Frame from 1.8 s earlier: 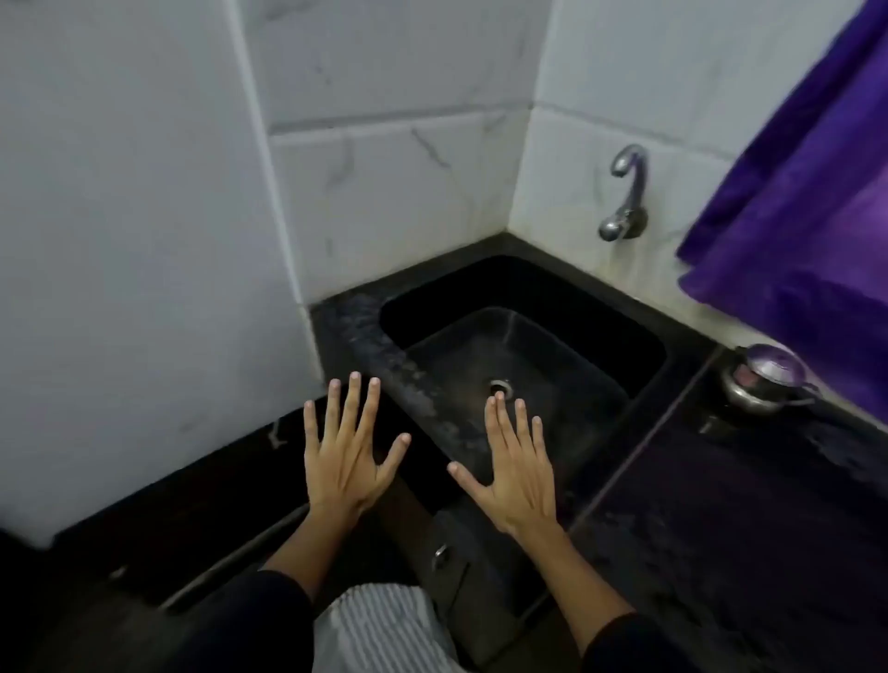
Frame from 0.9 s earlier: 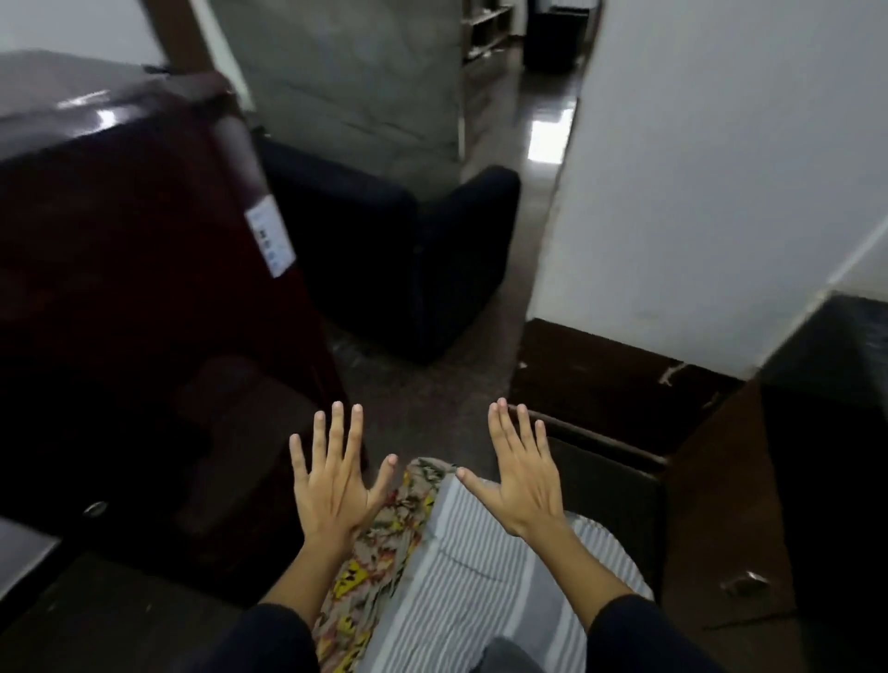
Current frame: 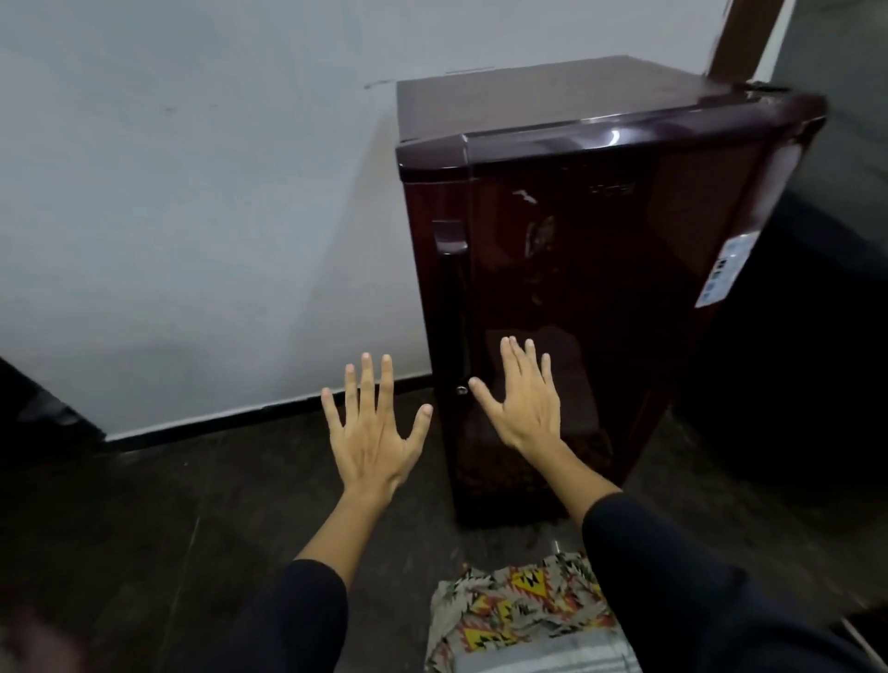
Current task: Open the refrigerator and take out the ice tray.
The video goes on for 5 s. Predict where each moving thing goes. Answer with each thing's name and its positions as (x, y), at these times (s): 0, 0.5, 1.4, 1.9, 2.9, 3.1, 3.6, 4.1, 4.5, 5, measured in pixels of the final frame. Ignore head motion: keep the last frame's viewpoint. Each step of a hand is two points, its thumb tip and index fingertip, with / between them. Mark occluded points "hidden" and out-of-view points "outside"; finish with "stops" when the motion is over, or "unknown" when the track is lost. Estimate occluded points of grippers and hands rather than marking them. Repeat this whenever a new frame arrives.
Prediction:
maroon refrigerator door: (583, 298) (583, 298) (577, 301) (600, 333) (694, 405) (718, 405) (753, 407) (824, 383) stops
left hand: (423, 403)/(381, 358) (398, 367)/(360, 323) (408, 376)/(374, 332) (506, 468)/(464, 407) (704, 650)/(688, 562) (730, 648)/(701, 557) (730, 643)/(697, 552) (669, 579)/(639, 502) (566, 432)/(539, 380) (499, 245)/(474, 223)
right hand: (474, 375)/(509, 334) (434, 302)/(457, 291) (446, 341)/(466, 319) (566, 440)/(613, 401) outside outside outside outside (702, 433)/(723, 384) (585, 223)/(603, 207)

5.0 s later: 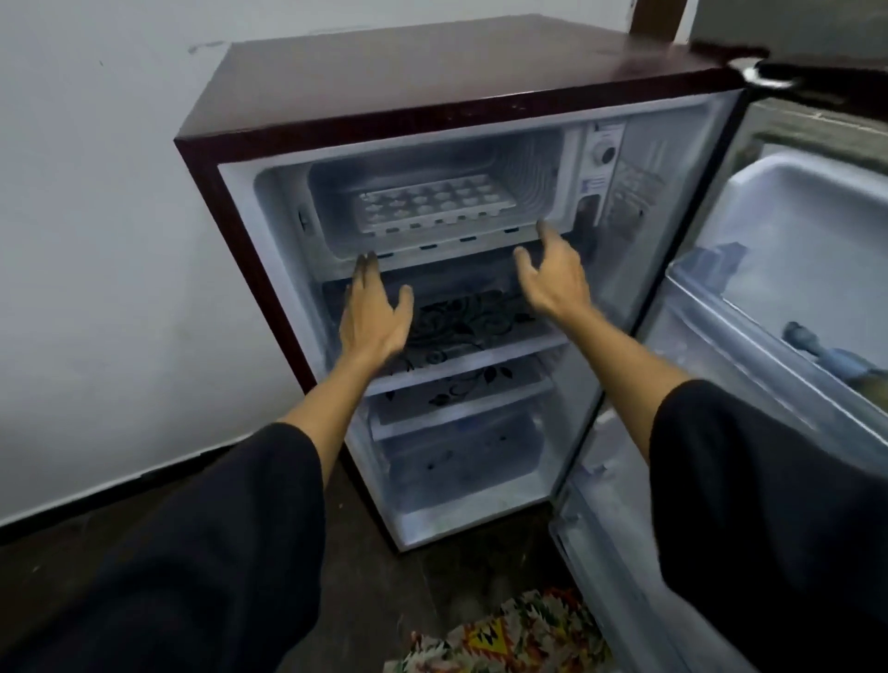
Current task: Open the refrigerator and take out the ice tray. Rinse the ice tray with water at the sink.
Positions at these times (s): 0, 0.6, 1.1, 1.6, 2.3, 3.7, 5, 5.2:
white ice tray: (434, 204) (426, 208) (437, 221) (507, 401) outside hidden hidden hidden
left hand: (406, 283)/(369, 251) (386, 210)/(348, 216) (384, 233)/(359, 232) (425, 428)/(399, 397) outside unknown
right hand: (519, 246)/(540, 221) (484, 192)/(498, 201) (506, 213)/(527, 207) (621, 424)/(633, 391) unknown

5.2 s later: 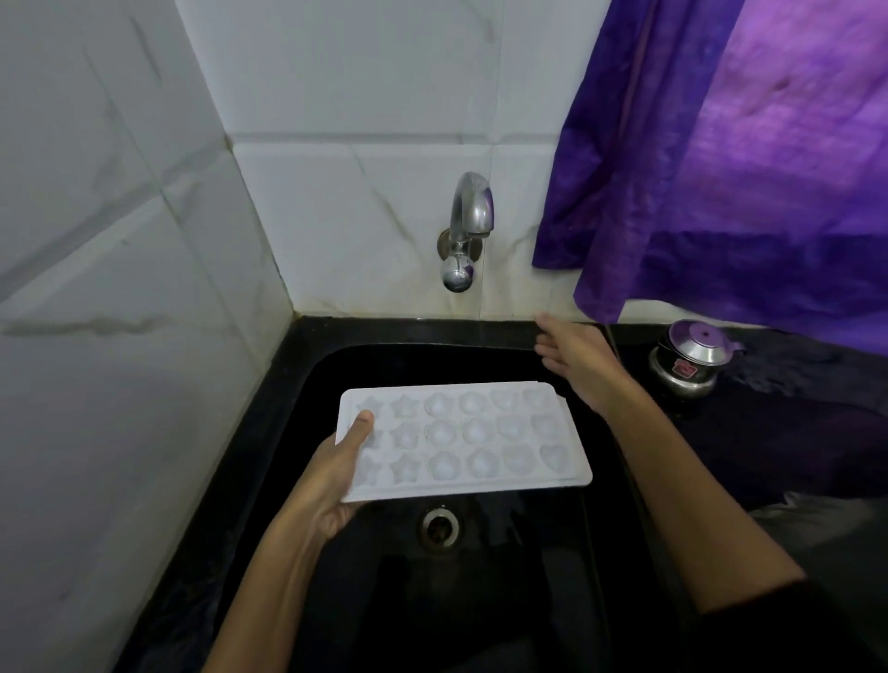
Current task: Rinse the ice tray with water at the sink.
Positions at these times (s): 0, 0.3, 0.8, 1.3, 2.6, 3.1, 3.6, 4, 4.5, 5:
white ice tray: (461, 438) (467, 429) (469, 425) (462, 424) (450, 422) (435, 413) (439, 380) (439, 372) (449, 369) (429, 362)
left hand: (374, 410)/(393, 424) (386, 397)/(404, 416) (392, 392)/(408, 410) (388, 391)/(400, 411) (371, 391)/(384, 413) (366, 387)/(381, 409) (363, 358)/(380, 372) (364, 349)/(381, 361) (371, 348)/(386, 358) (353, 344)/(370, 353)
right hand: (529, 315)/(536, 327) (477, 243)/(473, 294) (451, 255)/(457, 269) (452, 254)/(457, 271) (479, 251)/(458, 296) (467, 344)/(478, 327) (433, 386)/(465, 322) (440, 385)/(473, 321) (429, 401)/(452, 333) (436, 422)/(458, 349)

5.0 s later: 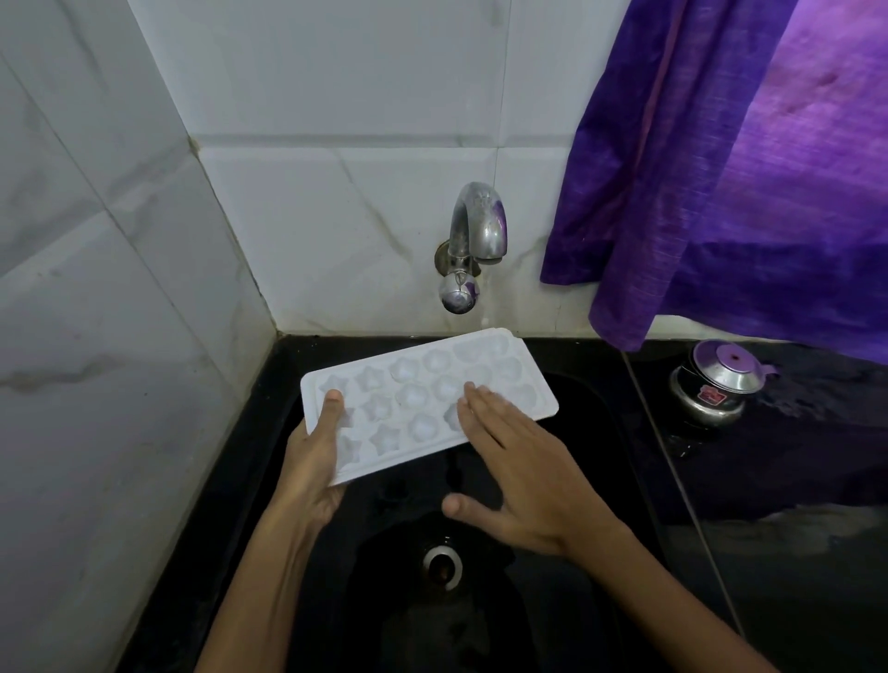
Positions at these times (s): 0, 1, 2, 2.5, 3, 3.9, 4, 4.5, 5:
white ice tray: (427, 402) (442, 404) (470, 412) (472, 417) (466, 405) (472, 401) (458, 394) (457, 389) (449, 391)
left hand: (338, 387)/(358, 393) (353, 382)/(374, 390) (379, 385)/(399, 396) (379, 386)/(398, 397) (376, 379)/(395, 390) (381, 377)/(401, 385) (371, 371)/(391, 381) (369, 363)/(390, 375) (360, 365)/(383, 377)
right hand: (439, 494)/(461, 391) (477, 456)/(508, 365) (450, 453)/(479, 361) (440, 470)/(461, 371) (436, 459)/(458, 363) (433, 433)/(462, 351) (429, 464)/(446, 372) (450, 447)/(462, 358) (462, 451)/(477, 361)

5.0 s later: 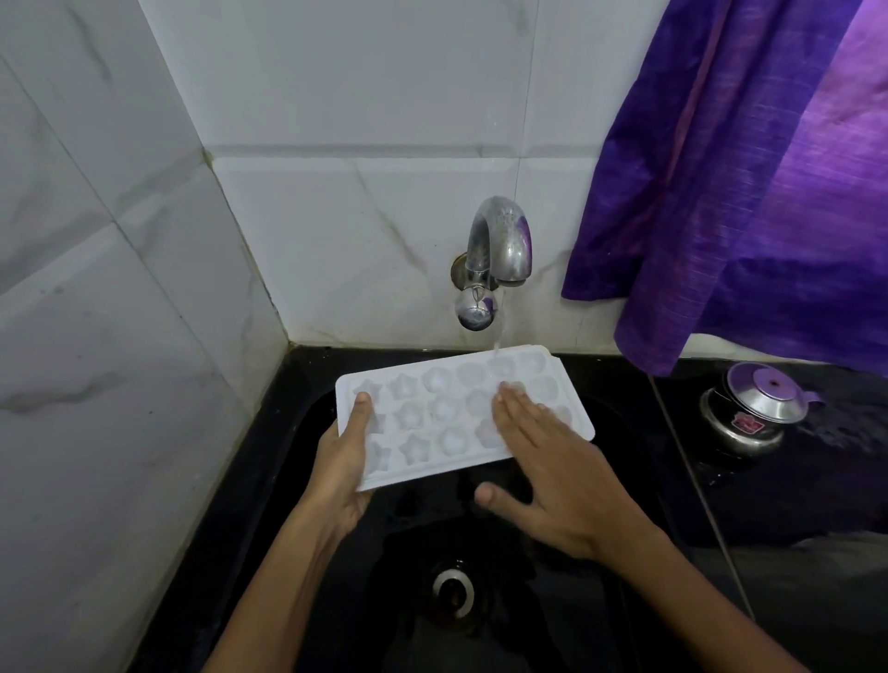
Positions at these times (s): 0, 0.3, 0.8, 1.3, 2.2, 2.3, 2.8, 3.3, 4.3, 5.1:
white ice tray: (462, 415) (471, 416) (466, 423) (482, 423) (499, 418) (499, 420) (501, 419) (512, 415) (509, 415) (533, 407)
left hand: (368, 387)/(393, 399) (374, 390)/(402, 403) (363, 395)/(396, 407) (379, 389)/(416, 408) (399, 382)/(440, 402) (400, 382)/(440, 402) (395, 384)/(439, 403) (400, 381)/(444, 399) (396, 381)/(441, 398) (416, 372)/(460, 391)
right hand: (476, 488)/(492, 385) (460, 531)/(470, 414) (460, 544)/(469, 427) (453, 548)/(460, 431) (451, 513)/(457, 410) (469, 484)/(481, 393) (477, 466)/(498, 379) (459, 457)/(479, 375) (448, 446)/(469, 372) (469, 416)/(481, 357)

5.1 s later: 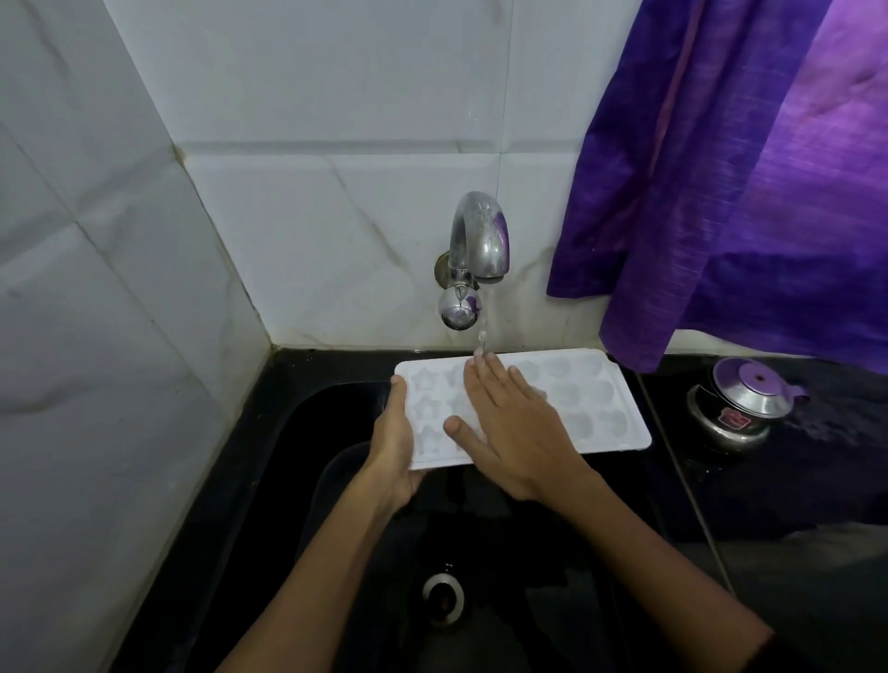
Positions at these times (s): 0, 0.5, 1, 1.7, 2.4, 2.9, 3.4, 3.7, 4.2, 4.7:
white ice tray: (519, 407) (527, 410) (533, 411) (507, 412) (485, 426) (493, 431) (456, 467) (478, 493) (474, 602) (475, 609)
left hand: (399, 374)/(445, 392) (409, 384)/(458, 398) (416, 386)/(463, 400) (399, 383)/(441, 403) (369, 402)/(422, 418) (377, 408)/(429, 428) (344, 437)/(396, 451) (355, 460)/(394, 464) (329, 573)/(386, 566) (363, 599)/(386, 586)
right hand: (450, 417)/(464, 357) (443, 430)/(452, 365) (485, 418)/(493, 360) (454, 500)/(442, 432) (435, 517)/(437, 435) (392, 497)/(389, 438) (561, 438)/(563, 424) (588, 483)/(579, 465) (598, 619)/(600, 619) (601, 622)/(577, 611)

